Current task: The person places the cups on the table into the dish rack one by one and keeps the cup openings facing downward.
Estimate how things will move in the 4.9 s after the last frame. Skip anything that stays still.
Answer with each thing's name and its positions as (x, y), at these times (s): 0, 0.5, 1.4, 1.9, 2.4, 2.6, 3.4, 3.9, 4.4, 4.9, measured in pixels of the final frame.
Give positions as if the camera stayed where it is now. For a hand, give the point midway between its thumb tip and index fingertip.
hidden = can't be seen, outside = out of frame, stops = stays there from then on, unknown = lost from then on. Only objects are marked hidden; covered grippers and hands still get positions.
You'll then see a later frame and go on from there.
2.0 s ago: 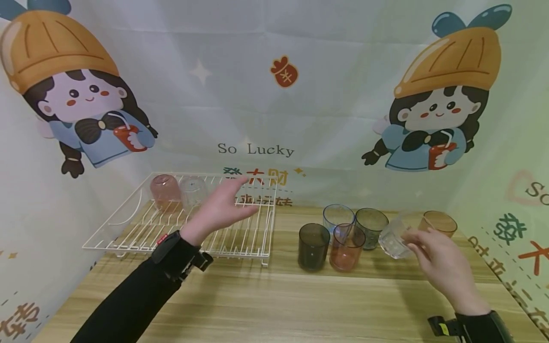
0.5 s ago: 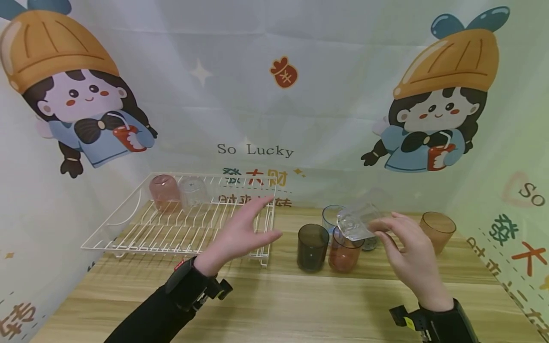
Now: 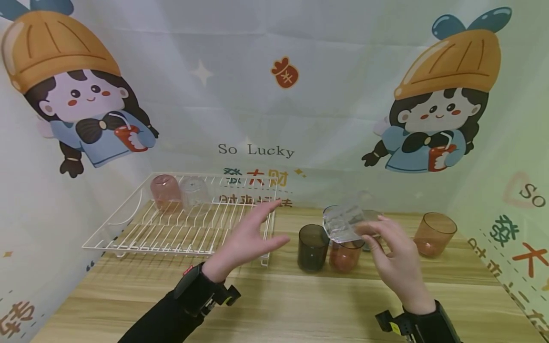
clear faceted glass cup: (346, 220) (339, 222) (324, 224) (322, 222) (322, 221) (322, 222) (319, 226) (310, 224) (296, 219) (283, 212)
left hand: (278, 215) (284, 217) (295, 221) (296, 220) (297, 219) (297, 219) (292, 221) (284, 219) (272, 215) (262, 209)
right hand: (348, 228) (341, 229) (328, 232) (326, 230) (327, 230) (327, 230) (324, 231) (332, 232) (342, 235) (353, 236)

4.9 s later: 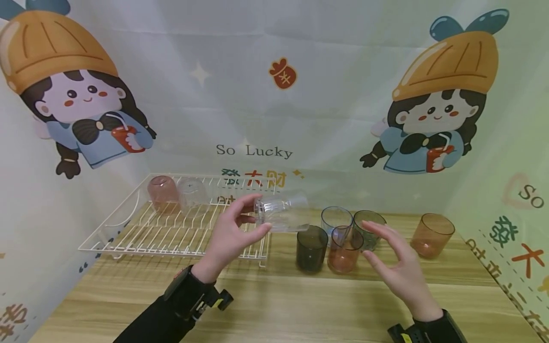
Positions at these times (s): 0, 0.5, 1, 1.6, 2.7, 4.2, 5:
clear faceted glass cup: (282, 212) (271, 203) (263, 196) (253, 186) (244, 184) (227, 190) (222, 195)
left hand: (261, 209) (253, 199) (245, 190) (240, 177) (237, 173) (222, 178) (220, 185)
right hand: (352, 235) (358, 234) (362, 233) (366, 234) (373, 236) (389, 227) (394, 227)

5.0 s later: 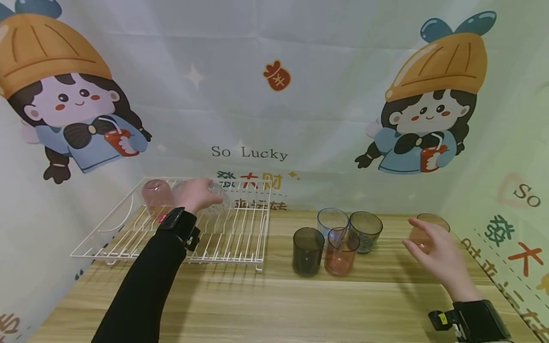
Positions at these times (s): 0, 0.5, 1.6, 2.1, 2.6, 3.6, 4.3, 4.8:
amber-pink translucent cup: (428, 234) (428, 234) (428, 234) (428, 234) (428, 234) (426, 234) (431, 232) (429, 221)
left hand: (215, 188) (217, 189) (219, 179) (218, 176) (221, 174) (230, 177) (238, 185) (245, 193)
right hand: (390, 227) (390, 226) (399, 223) (400, 223) (401, 225) (406, 228) (415, 229) (413, 221)

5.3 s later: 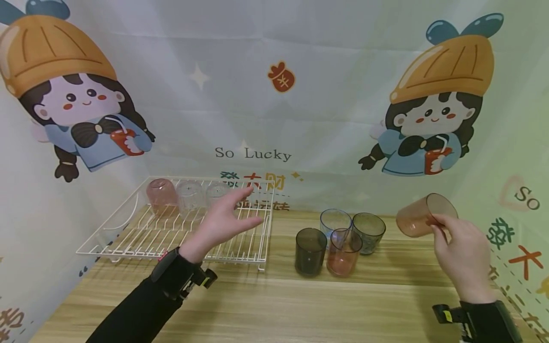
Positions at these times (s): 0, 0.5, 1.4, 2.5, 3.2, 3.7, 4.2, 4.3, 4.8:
amber-pink translucent cup: (425, 215) (404, 206) (362, 202) (327, 208) (319, 211) (315, 210) (301, 198) (300, 198) (291, 193)
left hand: (253, 201) (261, 204) (277, 211) (291, 212) (293, 211) (291, 208) (279, 197) (277, 197) (271, 192)
right hand: (413, 217) (393, 211) (359, 211) (334, 220) (330, 223) (328, 219) (332, 216) (334, 218) (340, 223)

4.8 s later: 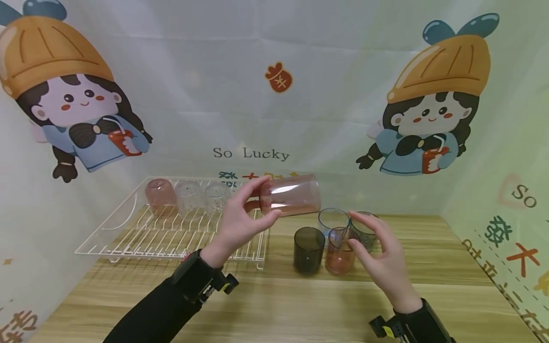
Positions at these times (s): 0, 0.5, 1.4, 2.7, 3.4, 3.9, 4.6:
amber-pink translucent cup: (290, 195) (285, 192) (272, 188) (254, 186) (251, 194) (249, 200) (250, 203)
left hand: (270, 194) (265, 191) (254, 182) (244, 177) (245, 184) (246, 192) (249, 198)
right hand: (339, 224) (344, 225) (347, 227) (353, 235) unknown

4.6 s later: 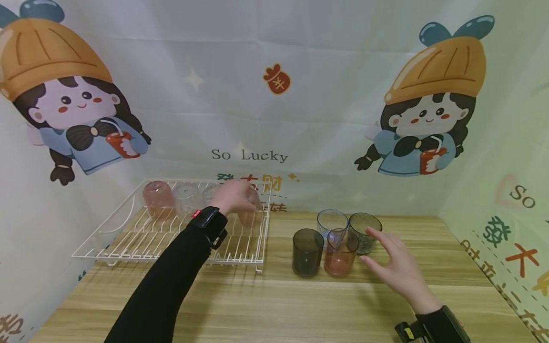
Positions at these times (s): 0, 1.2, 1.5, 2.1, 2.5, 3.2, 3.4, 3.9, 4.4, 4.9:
left hand: (247, 200) (252, 184) (253, 179) (257, 179) (262, 180) (261, 185) (260, 190) (262, 201) (264, 210) (269, 216)
right hand: (352, 238) (343, 234) (339, 235) (333, 237) (330, 238) (327, 238) (327, 240) (325, 241) (323, 245) (330, 247)

